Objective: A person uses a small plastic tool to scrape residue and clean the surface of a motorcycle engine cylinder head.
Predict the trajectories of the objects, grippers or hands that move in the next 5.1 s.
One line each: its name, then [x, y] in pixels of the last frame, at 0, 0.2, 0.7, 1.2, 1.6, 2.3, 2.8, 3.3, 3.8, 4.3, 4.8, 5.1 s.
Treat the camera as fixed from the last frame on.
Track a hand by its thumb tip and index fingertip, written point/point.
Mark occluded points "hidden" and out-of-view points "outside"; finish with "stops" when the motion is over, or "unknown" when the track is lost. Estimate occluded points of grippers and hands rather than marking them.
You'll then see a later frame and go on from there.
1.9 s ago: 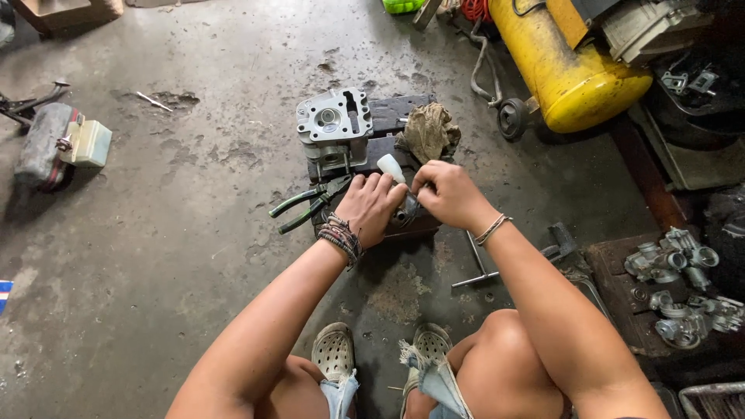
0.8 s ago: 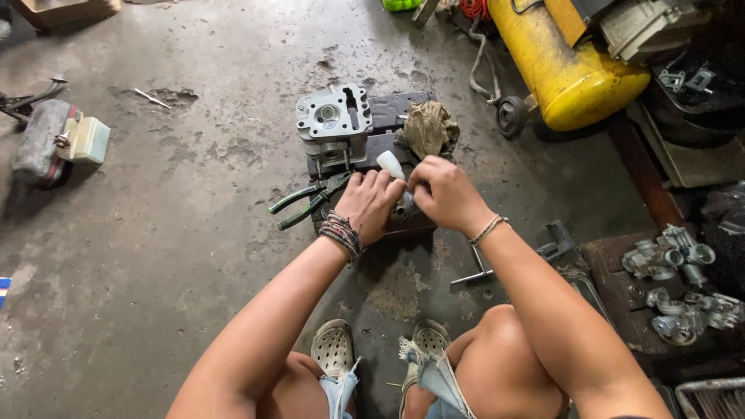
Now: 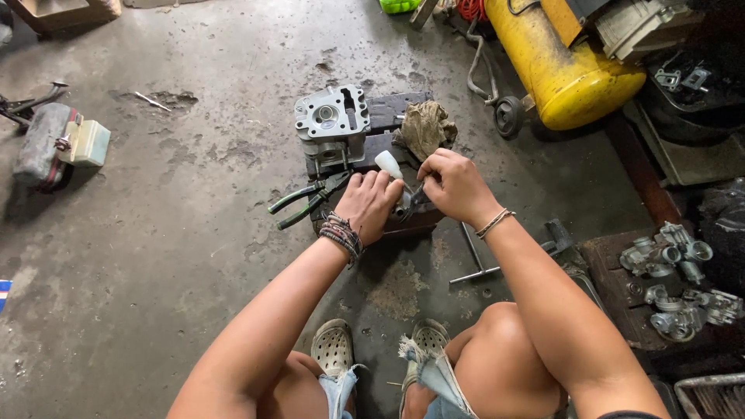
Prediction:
right hand: [431, 178]/[422, 180] [424, 178]/[418, 181] [428, 176]/[420, 180] [431, 179]/[423, 181] [434, 176]/[426, 179] [422, 183]/[416, 184] [423, 180]/[416, 183] [418, 179]/[413, 181] [415, 179]/[408, 182] [417, 180]/[410, 181] [418, 175]/[410, 179] [421, 174]/[413, 178]

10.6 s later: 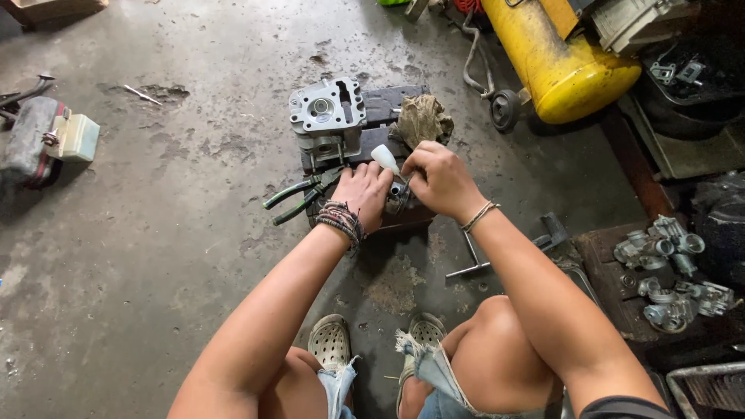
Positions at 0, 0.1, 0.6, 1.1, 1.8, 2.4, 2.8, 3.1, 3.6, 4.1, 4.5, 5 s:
left hand: [376, 218]/[383, 183] [376, 217]/[385, 182] [375, 220]/[382, 183] [376, 219]/[381, 183] [374, 209]/[386, 183] [380, 200]/[388, 184] [378, 202]/[388, 184] [379, 201]/[389, 183] [379, 199]/[388, 184] [377, 201]/[387, 185] [376, 205]/[386, 184] [371, 210]/[385, 183]
right hand: [416, 174]/[409, 175] [412, 184]/[405, 186] [412, 181]/[406, 184] [416, 175]/[408, 179] [426, 173]/[413, 172] [425, 173]/[411, 173] [417, 181]/[405, 183] [414, 180]/[405, 182] [419, 175]/[409, 180] [421, 174]/[408, 177] [411, 184]/[400, 188] [412, 184]/[402, 185]

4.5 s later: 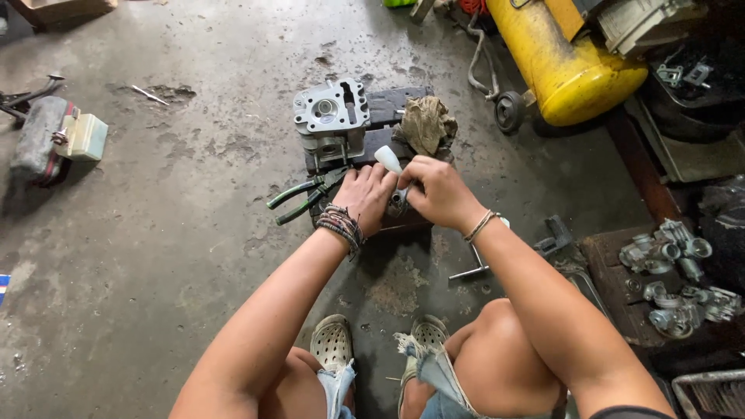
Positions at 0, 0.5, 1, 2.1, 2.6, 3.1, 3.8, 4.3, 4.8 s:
right hand: [415, 186]/[404, 189] [415, 186]/[406, 187] [413, 187]/[403, 188] [421, 175]/[415, 172] [419, 174]/[410, 172] stops

